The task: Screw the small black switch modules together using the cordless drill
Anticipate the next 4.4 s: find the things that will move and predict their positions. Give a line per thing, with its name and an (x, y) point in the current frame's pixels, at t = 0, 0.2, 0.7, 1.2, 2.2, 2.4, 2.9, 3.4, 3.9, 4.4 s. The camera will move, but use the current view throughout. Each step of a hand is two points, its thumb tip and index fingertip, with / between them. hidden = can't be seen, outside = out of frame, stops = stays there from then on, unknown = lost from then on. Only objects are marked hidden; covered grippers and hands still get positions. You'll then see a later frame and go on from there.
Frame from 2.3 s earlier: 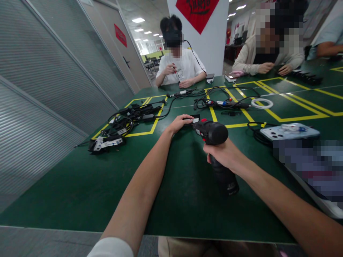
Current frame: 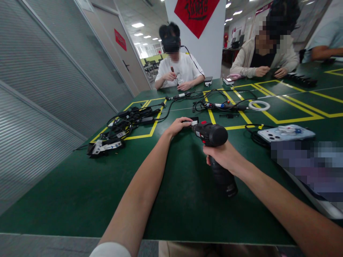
black cordless drill: (217, 151) (216, 151) (217, 151) (217, 151) (219, 150) (219, 151) (219, 151) (220, 151) (220, 150) (218, 164)
right hand: (204, 152)/(205, 152) (204, 152)/(205, 151) (204, 152)/(204, 153) (204, 152)/(205, 153) (205, 151)/(205, 151) (204, 151)/(205, 151) (205, 152)/(207, 152) (205, 151)/(206, 152) (203, 150)/(204, 151) (204, 159)/(205, 137)

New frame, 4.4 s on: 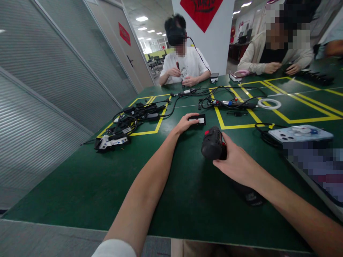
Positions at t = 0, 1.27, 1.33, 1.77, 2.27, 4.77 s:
black cordless drill: (226, 163) (212, 172) stops
black switch module housing: (197, 119) (199, 119) (199, 120) (195, 118) (197, 119) (82, 181)
left hand: (198, 121)/(199, 115) (196, 126)/(199, 118) (196, 126)/(199, 118) (203, 130)/(207, 121) (195, 125)/(196, 119) unknown
right hand: (214, 158)/(214, 135) (205, 153)/(211, 143) (206, 148)/(209, 140) (200, 126)/(202, 108) (211, 118)/(205, 116) (211, 123)/(209, 121)

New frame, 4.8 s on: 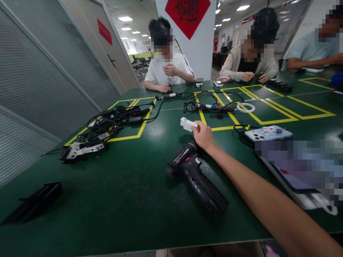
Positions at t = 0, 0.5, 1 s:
white plastic switch insert: (189, 125) (189, 125) (175, 134)
right hand: (193, 127)/(192, 124) (193, 127)/(192, 124) (177, 137)/(175, 133)

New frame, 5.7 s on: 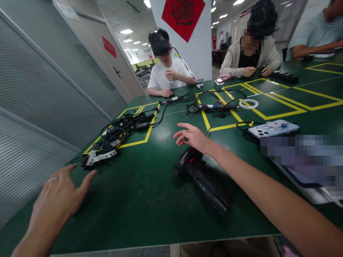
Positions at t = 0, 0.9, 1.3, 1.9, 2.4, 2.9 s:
small black switch cover: (185, 138) (176, 151) (176, 150) (177, 148) (175, 150) (174, 145)
left hand: (102, 171)/(86, 163) (179, 152)/(182, 142) (177, 152)/(181, 140) (177, 151)/(179, 140) (178, 150)/(178, 144) (175, 149)/(175, 139)
right hand: (183, 134)/(177, 125) (176, 149)/(169, 138) (175, 148)/(169, 141) (174, 146)/(169, 138) (175, 146)/(170, 134) (174, 149)/(169, 138)

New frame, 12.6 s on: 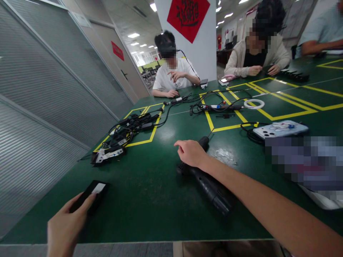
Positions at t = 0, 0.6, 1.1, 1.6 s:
black cordless drill: (203, 178) (203, 178) (203, 178) (208, 164)
black switch module housing: hidden (172, 140) (189, 130) (188, 130)
white plastic switch insert: hidden (177, 137) (193, 130) (193, 130)
right hand: (180, 148)/(175, 146) (180, 149)/(175, 147) (193, 178)/(194, 153) (197, 159)/(203, 134)

